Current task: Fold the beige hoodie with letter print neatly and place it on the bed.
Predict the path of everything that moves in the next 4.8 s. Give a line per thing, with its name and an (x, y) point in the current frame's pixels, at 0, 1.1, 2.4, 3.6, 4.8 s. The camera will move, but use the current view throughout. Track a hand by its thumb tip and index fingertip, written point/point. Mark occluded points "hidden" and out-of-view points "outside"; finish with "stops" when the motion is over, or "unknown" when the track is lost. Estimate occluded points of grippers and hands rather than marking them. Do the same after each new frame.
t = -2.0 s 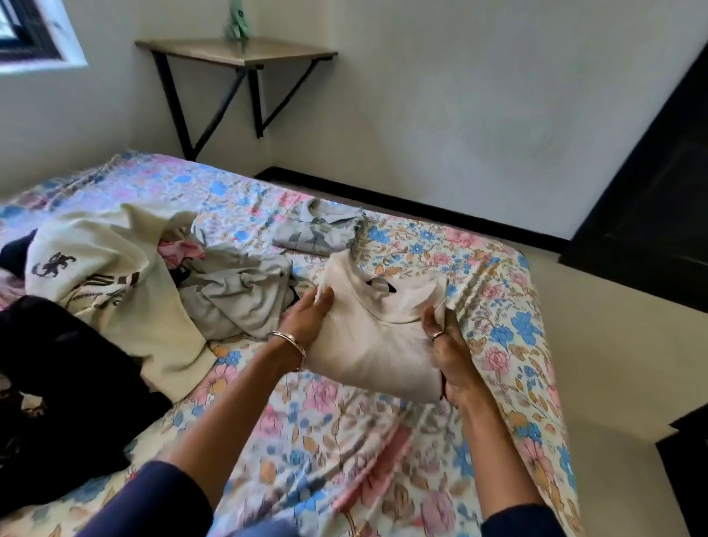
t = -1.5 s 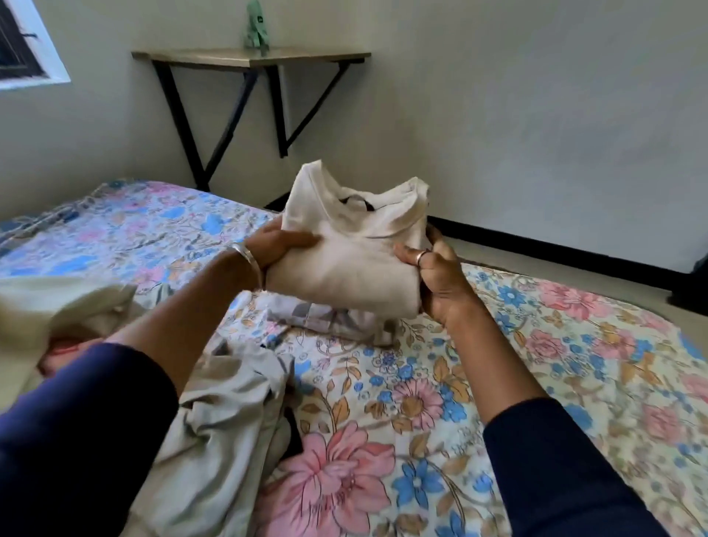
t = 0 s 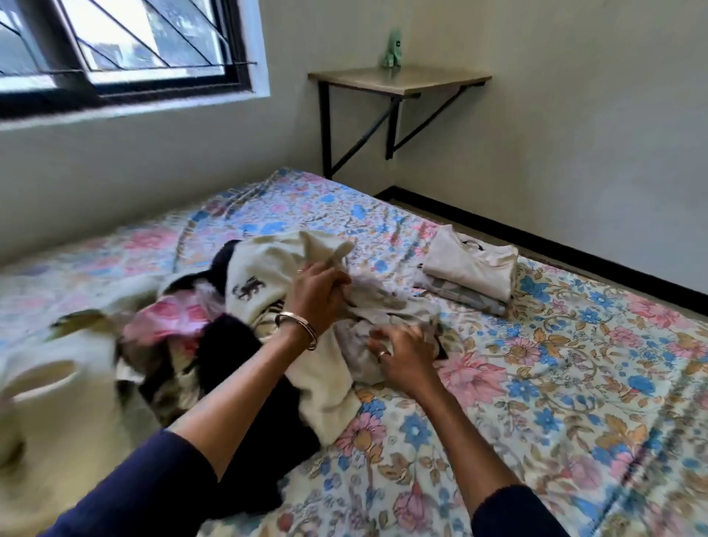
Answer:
cream top with letter print: (290, 304) (504, 337) (518, 446) (487, 488) (556, 488)
left hand: (338, 284)/(346, 286) (451, 337)/(435, 319) (487, 315)/(481, 300) (561, 297)/(608, 396) outside
right hand: (367, 340)/(371, 331) (687, 236)/(673, 218) outside outside outside

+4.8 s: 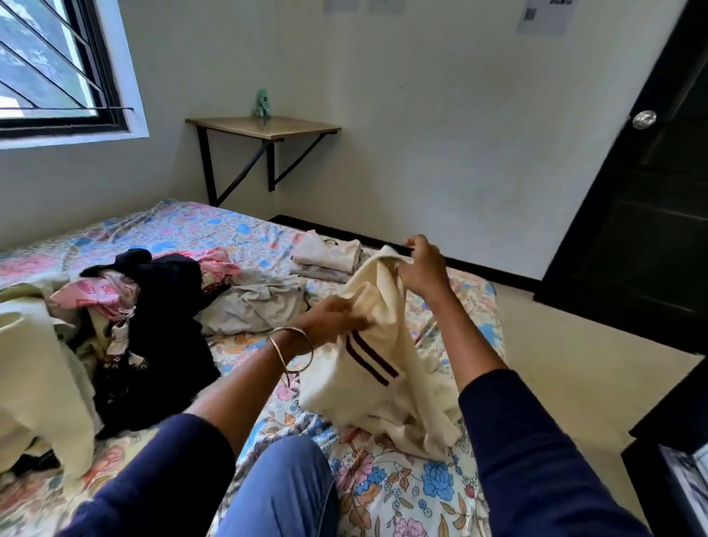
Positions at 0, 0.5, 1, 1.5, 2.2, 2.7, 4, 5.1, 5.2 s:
cream top with letter print: (376, 360) (321, 352) (330, 383) (315, 386) (379, 327) (394, 309) (361, 353) (371, 369) (378, 368)
left hand: (373, 325)/(368, 329) (244, 222)/(265, 233) (285, 334)/(276, 344) (372, 347)/(364, 359) (308, 301)/(322, 252) (308, 241)/(336, 209) (284, 391)/(283, 367) (346, 403)/(327, 400) (349, 409)/(343, 414)
right hand: (390, 264)/(404, 249) (390, 404)/(389, 390) (407, 330)/(415, 323) (428, 376)/(427, 370) (472, 278)/(466, 263) (526, 249)/(526, 244) (447, 457)/(451, 471) (446, 439)/(460, 415) (391, 469)/(404, 417)

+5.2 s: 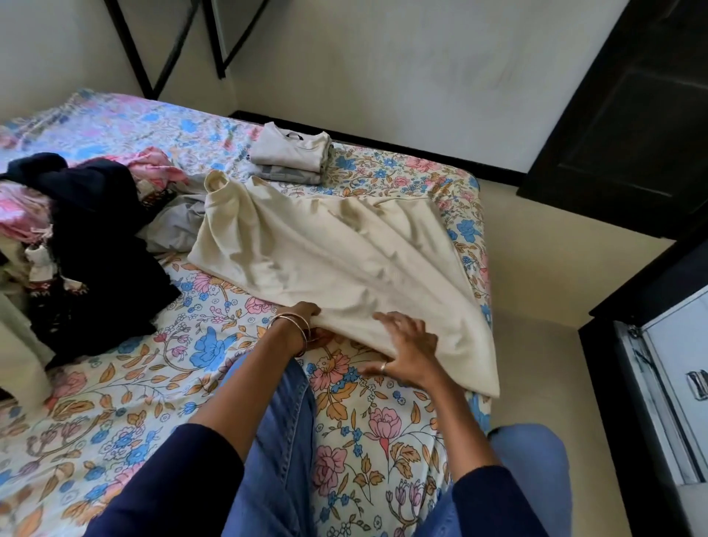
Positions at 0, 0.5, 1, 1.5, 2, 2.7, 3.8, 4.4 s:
cream top with letter print: (348, 271) (345, 267) (324, 268) (327, 272) (310, 271) (333, 265) (321, 269) (299, 257)
left hand: (319, 314)/(314, 318) (255, 259)/(234, 274) (159, 263)/(100, 243) (211, 272)/(188, 239) (301, 204)/(302, 195) (354, 191)/(343, 190) (215, 187)/(187, 190) (203, 169)/(193, 166)
right hand: (362, 366)/(376, 317) (390, 349)/(363, 323) (399, 350)/(372, 333) (376, 304)/(370, 304) (407, 204)/(405, 189) (420, 201)/(423, 196) (343, 216)/(347, 214) (243, 179)/(253, 185)

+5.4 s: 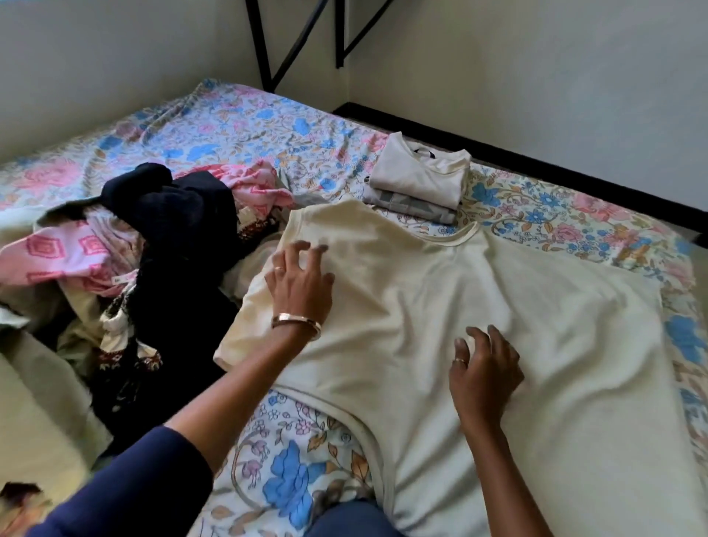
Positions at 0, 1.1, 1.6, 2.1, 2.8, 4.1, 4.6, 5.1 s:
cream top with letter print: (454, 354) (476, 402) (475, 368) (472, 325) (469, 336) (465, 382) (458, 372) (441, 360)
left hand: (329, 278)/(322, 249) (387, 460)/(398, 426) (332, 372)/(310, 341) (320, 304)/(328, 271) (278, 300)/(259, 312) (326, 370)/(319, 338) (377, 280)/(389, 251) (391, 271)/(387, 263)
right hand: (463, 345)/(468, 337) outside outside/(679, 499) (606, 385)/(605, 368) (614, 471)/(588, 433) (529, 424)/(527, 388) (541, 314)/(537, 290) (565, 278)/(568, 271)

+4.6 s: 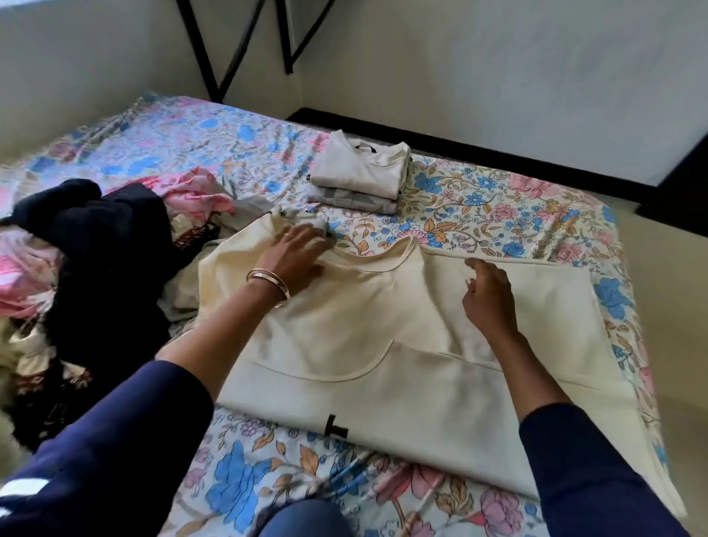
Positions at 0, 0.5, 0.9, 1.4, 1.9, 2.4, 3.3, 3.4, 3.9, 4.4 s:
cream top with letter print: (404, 349) (392, 341) (394, 343) (393, 341) (391, 353) (387, 358) (383, 359) (381, 361) (387, 388) (368, 360)
left hand: (319, 270)/(328, 241) (336, 261)/(332, 254) (394, 277)/(389, 245) (404, 255)/(413, 246) (391, 378)/(410, 361) (389, 419)/(404, 393) (431, 424)/(446, 388) (431, 424)/(446, 388) (279, 291)/(279, 265) (258, 231)/(263, 230)
right hand: (475, 285)/(470, 264) (499, 251)/(501, 244) (488, 261)/(489, 248) (558, 275)/(554, 268) (626, 457)/(599, 422) (628, 479)/(599, 441) (579, 352)/(597, 336) (515, 360)/(524, 334) (355, 329)/(361, 315) (318, 285)/(324, 265)

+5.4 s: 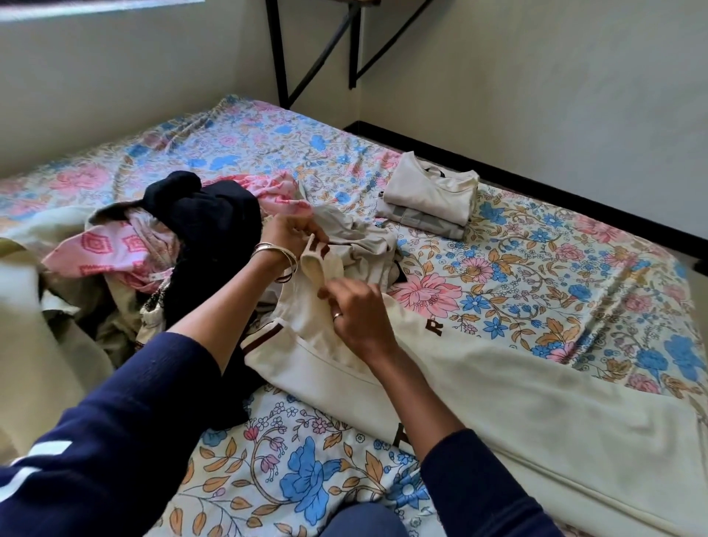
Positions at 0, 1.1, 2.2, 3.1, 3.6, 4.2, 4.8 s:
cream top with letter print: (437, 382) (434, 384) (460, 396) (390, 366) (389, 362) (391, 365) (556, 453)
left hand: (318, 246)/(324, 241) (470, 420)/(482, 382) (528, 470)/(575, 432) (404, 381)/(397, 352) (428, 364)/(399, 360) (454, 412)/(446, 380) (630, 517)/(613, 472)
right hand: (338, 305)/(322, 298) (486, 402)/(494, 381) (641, 418)/(659, 384) (501, 418)/(527, 412) (513, 406)/(520, 425) (510, 400)/(520, 409) outside

